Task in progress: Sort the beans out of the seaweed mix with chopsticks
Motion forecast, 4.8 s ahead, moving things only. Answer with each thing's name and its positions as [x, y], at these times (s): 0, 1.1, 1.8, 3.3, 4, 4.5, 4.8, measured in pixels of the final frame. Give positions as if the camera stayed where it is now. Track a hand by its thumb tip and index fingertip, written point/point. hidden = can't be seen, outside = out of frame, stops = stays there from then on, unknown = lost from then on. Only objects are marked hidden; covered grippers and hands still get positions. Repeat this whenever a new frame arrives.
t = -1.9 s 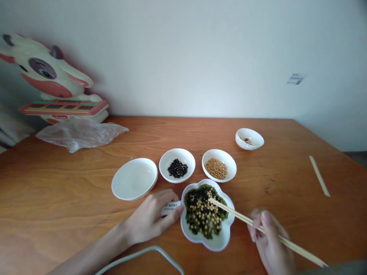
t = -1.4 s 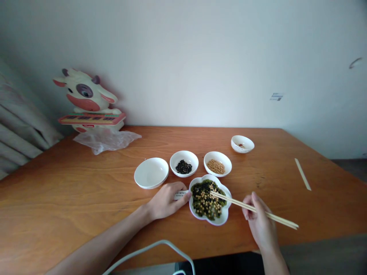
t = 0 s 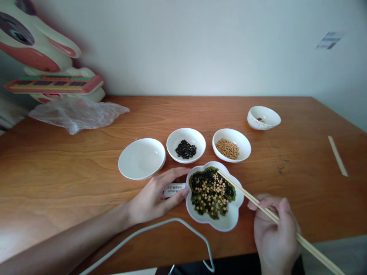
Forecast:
pair of wooden chopsticks: [274, 218] [262, 231] [259, 231] [265, 231] [265, 231] [260, 234] [262, 235]
right hand: [285, 205]/[260, 206] [289, 223]/[247, 222] [281, 223]/[243, 222] [293, 223]/[243, 217] [299, 231]/[244, 219] [297, 238]/[244, 226] [299, 237]/[245, 225]

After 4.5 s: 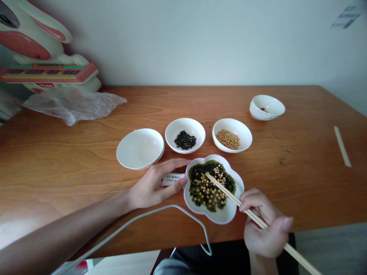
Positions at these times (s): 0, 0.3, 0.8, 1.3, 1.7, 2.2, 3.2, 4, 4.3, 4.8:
pair of wooden chopsticks: [258, 221] [260, 222] [262, 221] [263, 221] [272, 220] [299, 202] [269, 220] stops
right hand: [296, 225]/[242, 214] [298, 224]/[244, 213] [298, 221]/[243, 209] [298, 221]/[244, 210] [343, 244]/[264, 215] outside/[285, 188] [313, 232]/[252, 212] [312, 233]/[250, 212] [300, 223]/[245, 208] [307, 224]/[248, 209]

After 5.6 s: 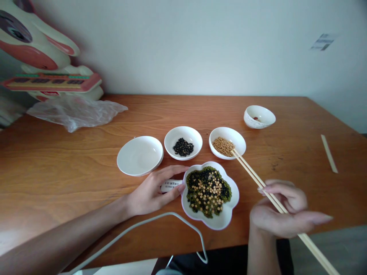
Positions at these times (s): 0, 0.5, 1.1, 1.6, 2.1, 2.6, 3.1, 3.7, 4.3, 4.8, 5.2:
pair of wooden chopsticks: [280, 208] [264, 221] [260, 219] [266, 222] [282, 214] [289, 221] [279, 224] [272, 222] [273, 219] [286, 225] [290, 207]
right hand: [335, 223]/[267, 192] [299, 225]/[244, 209] [279, 211]/[239, 204] [293, 220]/[243, 209] [350, 246]/[273, 208] [335, 228]/[270, 207] [315, 225]/[255, 212] [315, 227]/[251, 216] [306, 218]/[250, 210] [341, 235]/[264, 210] [346, 219]/[274, 192]

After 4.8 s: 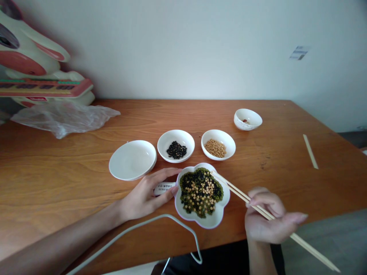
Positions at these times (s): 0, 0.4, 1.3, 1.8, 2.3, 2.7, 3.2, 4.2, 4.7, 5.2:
pair of wooden chopsticks: [271, 218] [274, 202] [255, 213] [252, 209] [251, 209] [256, 210] [252, 212] stops
right hand: [314, 223]/[252, 207] [318, 208]/[260, 189] [275, 208]/[234, 204] [274, 206]/[232, 202] [270, 202]/[232, 202] [279, 203]/[236, 203] [272, 208]/[233, 203] [270, 204]/[232, 203] [278, 207]/[235, 203] [277, 205]/[234, 204]

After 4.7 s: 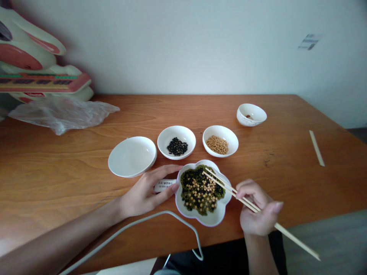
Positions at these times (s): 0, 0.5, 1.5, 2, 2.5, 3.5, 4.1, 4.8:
pair of wooden chopsticks: [257, 211] [256, 209] [259, 210] [294, 193] [264, 218] [260, 216] [260, 216] [257, 217]
right hand: [284, 207]/[237, 201] [283, 205]/[236, 202] [286, 203]/[239, 202] [363, 206]/[276, 185] [299, 219]/[246, 209] [277, 205]/[238, 202] [267, 200]/[234, 200] [269, 204]/[233, 202]

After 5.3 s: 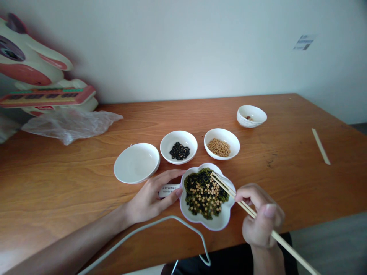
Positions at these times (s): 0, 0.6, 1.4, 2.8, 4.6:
pair of wooden chopsticks: [261, 220] [265, 222] [268, 209] [266, 197] [267, 200]
right hand: [271, 206]/[236, 206] [284, 212]/[240, 208] [276, 189]/[239, 198] [258, 171]/[237, 191] [258, 173]/[236, 193]

